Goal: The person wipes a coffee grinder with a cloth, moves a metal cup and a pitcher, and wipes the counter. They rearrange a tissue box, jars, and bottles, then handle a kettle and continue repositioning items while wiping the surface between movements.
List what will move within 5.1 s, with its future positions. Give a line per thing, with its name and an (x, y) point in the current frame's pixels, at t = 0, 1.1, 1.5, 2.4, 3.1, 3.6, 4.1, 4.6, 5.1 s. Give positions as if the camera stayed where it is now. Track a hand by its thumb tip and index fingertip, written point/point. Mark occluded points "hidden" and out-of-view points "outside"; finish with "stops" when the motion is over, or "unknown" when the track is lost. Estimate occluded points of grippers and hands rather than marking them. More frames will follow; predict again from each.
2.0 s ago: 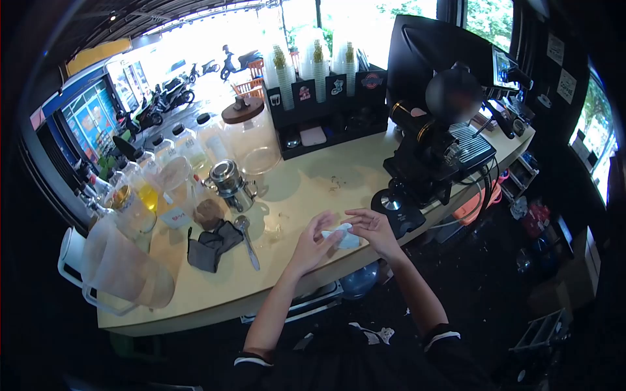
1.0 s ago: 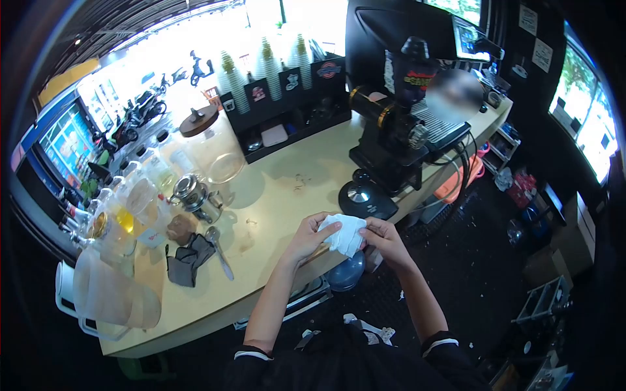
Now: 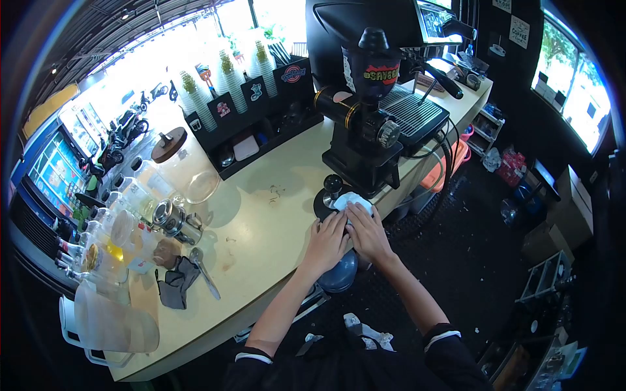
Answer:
cup with metal coffee filter: (177, 222) (176, 223) (175, 221) (303, 133) (301, 128) (322, 130) hidden hidden hidden
tall lidded plastic container of brown powder: (145, 240) (145, 240) (145, 240) (153, 214) (223, 166) (298, 138) (303, 137) stops
long metal spoon: (205, 272) (205, 272) (205, 272) (205, 272) (205, 272) (205, 272) (205, 272) (201, 267) (280, 195)
left hand: (347, 234)/(345, 214) (185, 306)/(175, 298) (155, 270)/(137, 268) (172, 218)/(141, 210) (239, 174)/(209, 155) (315, 148)/(281, 128) (278, 193)/(248, 172) (177, 301)/(170, 294) (174, 288)/(168, 286)
right hand: (352, 224)/(350, 206) (189, 216)/(193, 218) (189, 214)/(195, 222) (308, 136)/(306, 143) (292, 157)/(307, 140) (315, 181)/(316, 157) (286, 211)/(281, 191) (202, 279)/(210, 275) (286, 198)/(288, 198)

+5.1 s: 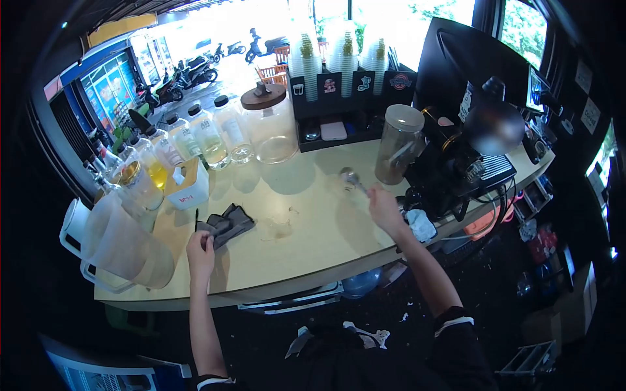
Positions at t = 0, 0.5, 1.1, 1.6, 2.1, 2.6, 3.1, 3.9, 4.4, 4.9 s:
long metal spoon: (361, 187) (380, 184) (381, 188) stops
gray cloth: (225, 226) (260, 193) (319, 202) (350, 202) (355, 211) (315, 200) (283, 214) (230, 268) (347, 201) (253, 238)
left hand: (213, 236)/(207, 231) (228, 160)/(229, 152) (296, 201)/(297, 184) (312, 196)/(318, 182) (222, 240)/(215, 227) (200, 247)/(193, 237) (199, 250)/(191, 239) (187, 247)/(178, 238) (194, 259)/(184, 248) (158, 293)/(146, 288)
right hand: (368, 192)/(368, 193) (385, 192)/(386, 191) (326, 161)/(314, 156) (355, 235)/(354, 209) (332, 188)/(348, 172) (289, 187)/(286, 173) (260, 206)/(253, 193) (204, 273)/(197, 255) (323, 182)/(331, 166) (223, 236)/(220, 216)

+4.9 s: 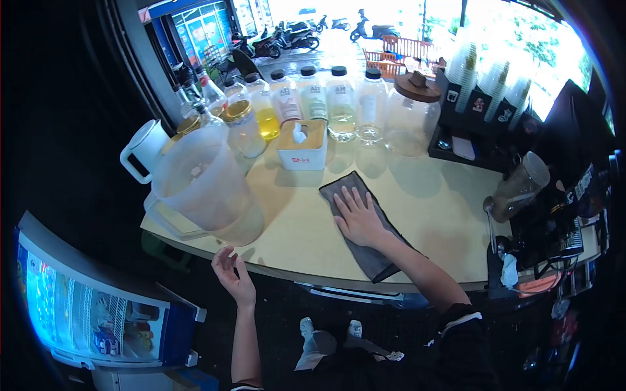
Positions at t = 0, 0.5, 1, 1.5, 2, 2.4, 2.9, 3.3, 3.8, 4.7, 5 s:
gray cloth: (364, 227) (295, 222) (290, 226) stops
large translucent plastic pitcher: (206, 188) (213, 187) (216, 181) (291, 154) (437, 173) (469, 168) (489, 164) stops
white tissue box with wooden lid: (302, 145) (302, 145) (302, 145) (302, 145) (302, 145) (302, 145) (302, 145) (302, 145) (302, 145) (313, 141) (382, 181)
left hand: (238, 256)/(224, 245) (171, 220)/(164, 204) (161, 196)/(170, 210) (214, 183)/(229, 199) (435, 183)/(428, 198) (483, 175)/(479, 179) (501, 187)/(492, 176) (490, 276)/(477, 274) (330, 203)/(322, 206) (296, 155)/(287, 139) (365, 197)/(351, 147)
right hand: (337, 216)/(338, 193) (265, 206)/(268, 187) (279, 216)/(281, 196) (325, 231)/(351, 183) (442, 230)/(480, 202) (475, 213)/(506, 189) (471, 237)/(473, 231) (371, 243)/(372, 235) (310, 228)/(308, 223) (319, 136)/(341, 132) (395, 178)/(416, 161)

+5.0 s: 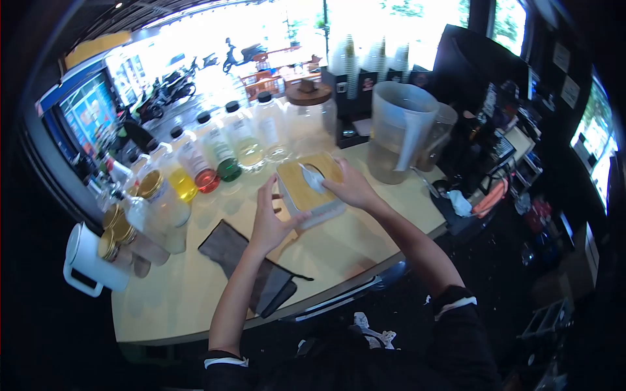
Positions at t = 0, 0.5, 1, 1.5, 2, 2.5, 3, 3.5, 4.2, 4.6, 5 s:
gray cloth: (245, 266) (245, 266) (245, 266) (245, 266) (216, 257) stops
white tissue box with wooden lid: (312, 190) (412, 201) (420, 192) stops
glass bottle with metal pour spout: (152, 221) (152, 221) (152, 221) (152, 221) (152, 221) (153, 221) (225, 177) (330, 144) (342, 129) (348, 112) (348, 109)
gold-lidded jar of white powder: (162, 198) (162, 198) (162, 198) (162, 198) (162, 198) (162, 198) (163, 198) (160, 186) (307, 171) (346, 164) (354, 157)
left hand: (305, 211)/(273, 173) (415, 225)/(385, 178) (419, 216)/(397, 179) (314, 239)/(309, 223) (170, 290)/(160, 281) (138, 271)/(130, 261) (163, 183)/(141, 171) (166, 175)/(139, 156) (315, 170)/(293, 129) (360, 164)/(334, 121) (359, 158)/(335, 118)
right hand: (323, 181)/(334, 158) (426, 196)/(431, 179) (423, 207)/(425, 189) (343, 227)/(338, 205) (205, 266)/(202, 242) (147, 236)/(154, 209) (212, 193)/(230, 169) (316, 153)/(337, 138) (336, 128)/(354, 104) (347, 108)/(367, 92) (359, 156)/(357, 133)

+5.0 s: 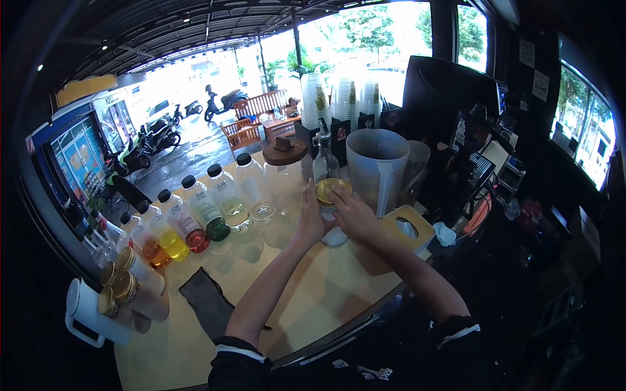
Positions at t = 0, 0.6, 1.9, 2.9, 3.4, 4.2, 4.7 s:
gold-lidded jar of pinkish-brown powder: (140, 296) (140, 296) (174, 290) (354, 228) stops
gold-lidded jar of white powder: (140, 271) (140, 271) (142, 270) (296, 258) (310, 233) (301, 212) (297, 207)
left hand: (339, 212)/(311, 176) (297, 265)/(275, 229) (139, 266)/(120, 247) (305, 265)/(276, 219) (328, 231)/(285, 197) (310, 245)/(279, 215) (161, 322)/(141, 303)
right hand: (338, 210)/(333, 189) (296, 221)/(293, 203) (162, 313)/(171, 274) (344, 244)/(372, 211) (360, 238)/(354, 215) (357, 238)/(352, 219) (188, 313)/(185, 300)

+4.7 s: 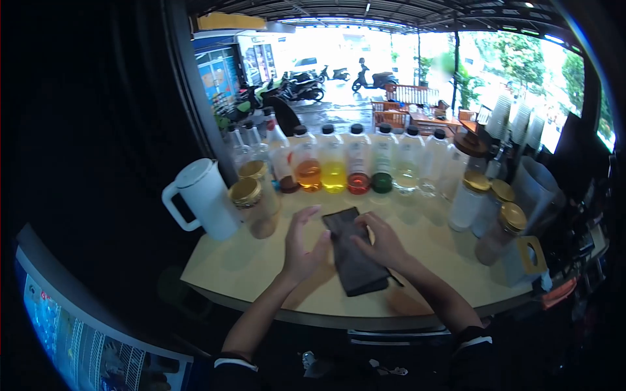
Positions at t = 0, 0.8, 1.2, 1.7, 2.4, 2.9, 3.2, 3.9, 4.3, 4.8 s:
gray cloth: (355, 252) (355, 252) (355, 252) (355, 252) (355, 252) (355, 252) (355, 252) (355, 252) (349, 247) (315, 223)
gold-lidded jar of brown powder: (253, 207) (258, 198) (280, 212) (420, 217) (479, 227) (487, 226) (476, 223) stops
gold-lidded jar of pale greenish powder: (259, 182) (259, 182) (263, 187) (336, 202) (419, 237) (489, 261) (507, 262) stops
left hand: (327, 231)/(316, 205) (237, 192)/(232, 182) (270, 188)/(249, 172) (350, 217)/(332, 185) (441, 261)/(431, 222) (497, 286)/(494, 237) (482, 252)/(458, 222) (447, 270)/(440, 229) (330, 240)/(319, 215) (203, 204)/(183, 189)
right hand: (354, 236)/(358, 223) (244, 208)/(269, 179) (268, 228)/(295, 193) (400, 228)/(441, 199) (469, 237)/(500, 218) (474, 286)/(504, 259) (495, 277)/(522, 259) (468, 269)/(482, 250) (336, 258)/(342, 234) (247, 190)/(255, 174)

